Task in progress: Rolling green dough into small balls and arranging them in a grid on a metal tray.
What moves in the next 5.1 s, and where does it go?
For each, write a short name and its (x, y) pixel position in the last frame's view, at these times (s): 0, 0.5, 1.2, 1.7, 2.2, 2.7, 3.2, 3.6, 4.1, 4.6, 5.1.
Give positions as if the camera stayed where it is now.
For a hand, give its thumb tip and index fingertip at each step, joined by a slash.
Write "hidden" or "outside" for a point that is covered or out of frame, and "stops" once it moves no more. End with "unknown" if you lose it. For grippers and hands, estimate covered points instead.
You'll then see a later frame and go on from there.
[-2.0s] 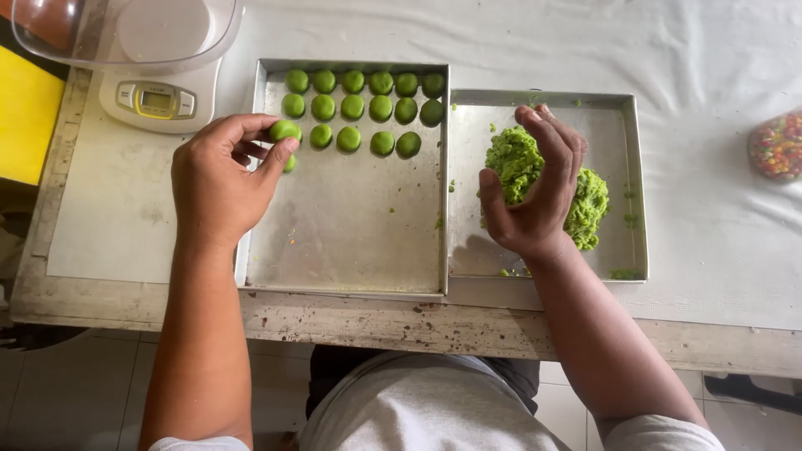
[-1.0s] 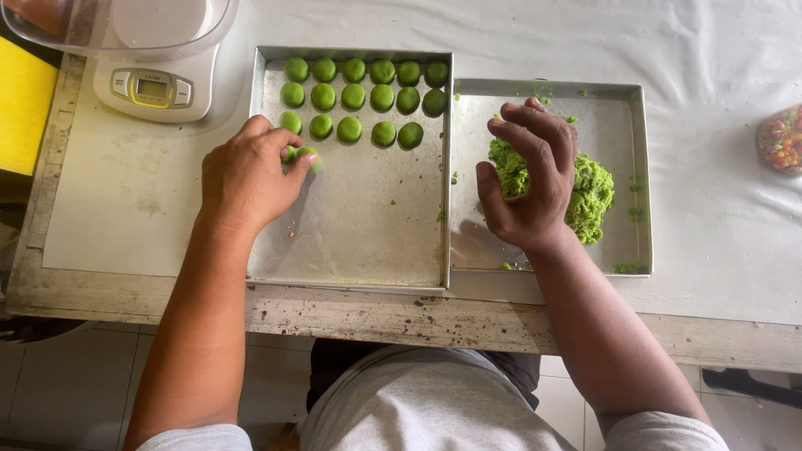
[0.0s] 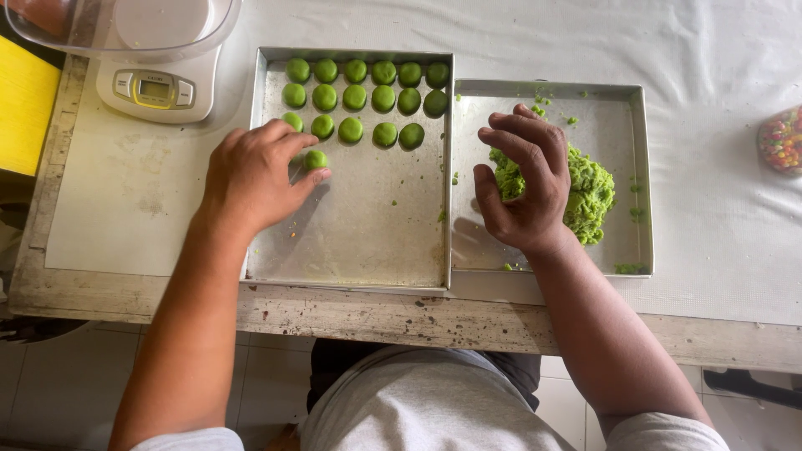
small piece of green dough: hidden hidden hidden hidden hidden hidden (537, 105) (529, 123) (522, 126) stops
left hand: (320, 176)/(313, 142) (357, 202)/(312, 140) (463, 176)/(469, 107) (478, 179)/(483, 134) (475, 174)/(479, 142) (478, 171)/(480, 146) (532, 176)/(530, 118) (523, 151)/(510, 118) (513, 142)/(512, 117) (508, 130)/(507, 113) (515, 136)/(512, 115)
right hand: (480, 165)/(481, 132) (478, 162)/(480, 127) (490, 215)/(488, 185) (507, 191)/(503, 180) (529, 165)/(525, 155) (540, 132)/(544, 105) (538, 94)/(535, 86) (536, 118)/(528, 103) (518, 160)/(531, 103) (519, 149)/(530, 109) (513, 151)/(526, 126)

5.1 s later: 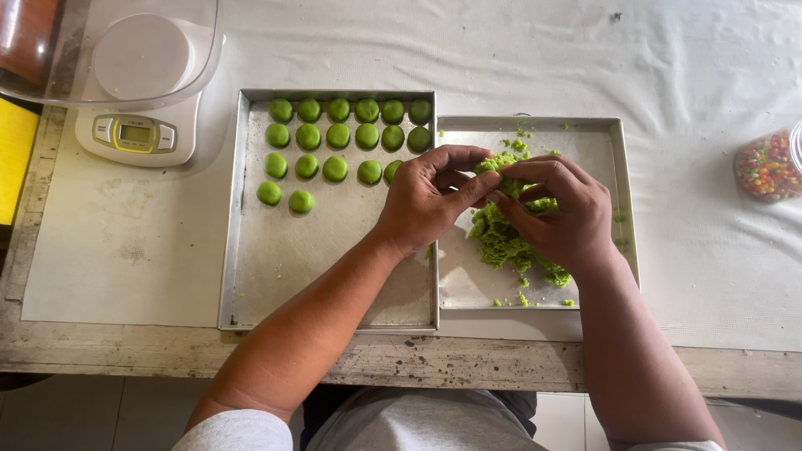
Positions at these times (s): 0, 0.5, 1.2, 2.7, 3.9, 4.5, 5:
left hand: (494, 180)/(491, 158) (488, 175)/(481, 151) (492, 179)/(486, 154) (490, 179)/(485, 154) (457, 151)/(506, 152) (374, 122)/(443, 116) (434, 144)/(504, 142)
right hand: (494, 192)/(505, 169) (509, 177)/(511, 160) (492, 190)/(495, 161) (498, 185)/(504, 166) (474, 203)/(456, 196) (427, 234)/(408, 194) (418, 280)/(413, 214)

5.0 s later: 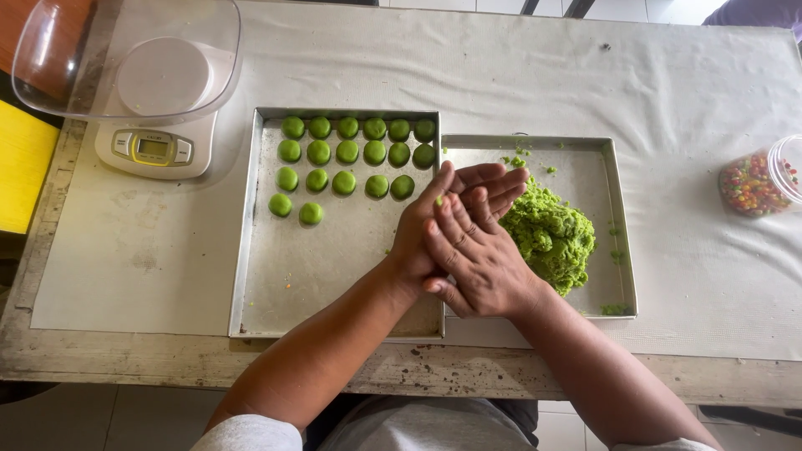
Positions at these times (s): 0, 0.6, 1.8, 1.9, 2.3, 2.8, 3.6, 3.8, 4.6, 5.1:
small piece of green dough: hidden hidden (418, 212) (420, 211) (426, 207) (431, 211) (435, 212) (417, 212) (415, 217) hidden
left hand: (444, 159)/(509, 157) (382, 148)/(456, 117) (339, 153)/(421, 108) (364, 155)/(444, 117) (337, 152)/(418, 107) (357, 150)/(443, 116) (384, 155)/(463, 132) (351, 152)/(410, 118) (345, 153)/(422, 125) (371, 166)/(457, 140)
right hand: (427, 288)/(423, 224) (437, 243)/(435, 187) (420, 289)/(401, 238) (416, 288)/(404, 230) (442, 258)/(425, 207) (444, 248)/(427, 194) (437, 260)/(435, 180) (438, 266)/(423, 197) (445, 260)/(420, 204) (438, 265)/(414, 210)

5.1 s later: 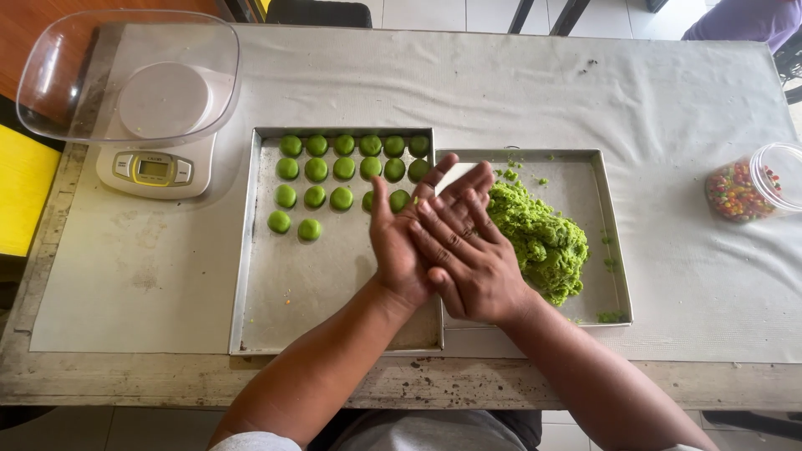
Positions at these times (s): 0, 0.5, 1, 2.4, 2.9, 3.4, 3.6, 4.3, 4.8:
small piece of green dough: hidden hidden hidden (420, 224) (421, 226) (422, 227) (423, 228) (405, 232) (413, 236)
left hand: (367, 182)/(450, 155) (370, 176)/(456, 151) (343, 182)/(427, 141) (336, 176)/(411, 143) (365, 176)/(454, 153) (391, 179)/(474, 161) (335, 184)/(419, 141) (324, 187)/(395, 145) (330, 187)/(406, 145)
right hand: (434, 278)/(409, 224) (431, 287)/(407, 242) (429, 264)/(411, 226) (452, 253)/(429, 222) (447, 249)/(426, 205) (437, 268)/(418, 212) (445, 268)/(423, 223) (429, 290)/(429, 235) (435, 302)/(424, 249)

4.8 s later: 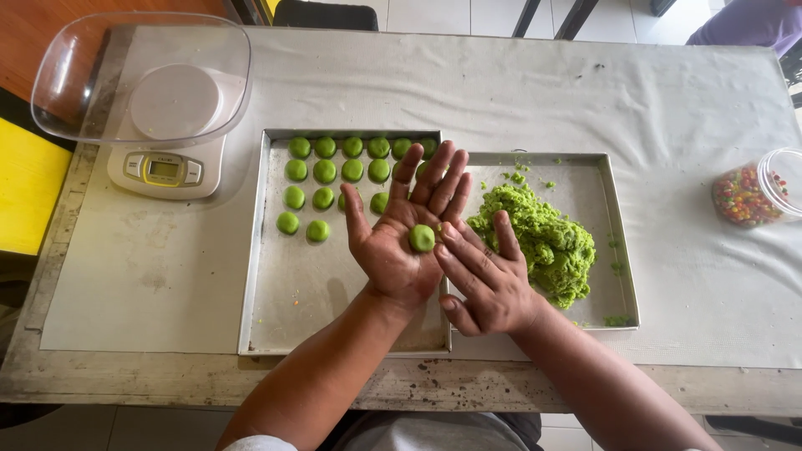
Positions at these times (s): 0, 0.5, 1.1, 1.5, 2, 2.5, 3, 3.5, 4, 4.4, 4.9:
small piece of green dough: (422, 238) (419, 232) (421, 238) (422, 242) (412, 252) (422, 272) (428, 268) (427, 259) (425, 252) (435, 255) (426, 247)
left hand: (340, 188)/(416, 148) (347, 183)/(418, 146) (358, 178)/(438, 147) (346, 180)/(425, 143) (320, 180)/(388, 133) (348, 173)/(430, 146) (378, 170)/(456, 159) (401, 170)/(480, 174) (365, 169)/(437, 156) (382, 170)/(452, 163) (354, 170)/(421, 152)
right hand: (444, 304)/(433, 250) (433, 292)/(425, 233) (433, 298)/(413, 238) (441, 274)/(428, 232) (438, 286)/(419, 251) (437, 275)/(421, 261) (430, 277)/(433, 265) (430, 268)/(431, 247) (434, 264)/(428, 241) (438, 263)/(445, 254) (428, 258)/(435, 250)

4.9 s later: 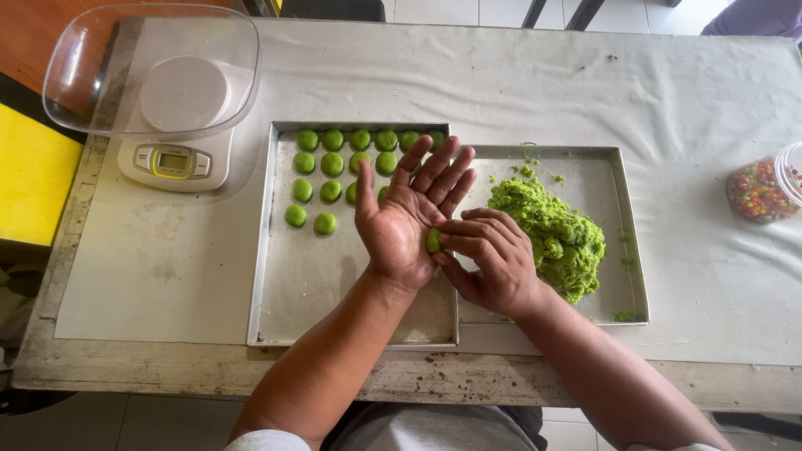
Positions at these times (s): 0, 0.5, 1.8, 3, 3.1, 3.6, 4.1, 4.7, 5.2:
small piece of green dough: (434, 239) (428, 235) hidden (495, 191) (494, 192) (503, 194) (492, 190) (496, 195) (492, 197)
left hand: (362, 162)/(429, 143) (361, 165)/(436, 141) (434, 162)/(460, 152) (491, 199)/(491, 175) (488, 195)/(487, 172) (499, 202)/(501, 182) (499, 204)/(492, 174) (491, 197)/(492, 170) (483, 184)/(494, 179)
right hand: (435, 250)/(443, 243) (435, 253)/(424, 227) (470, 248)/(450, 239) (495, 204)/(498, 207) (492, 206)/(508, 189) (505, 204)/(523, 179) (494, 199)/(504, 191) (497, 205)/(508, 183) (490, 209)/(499, 187)

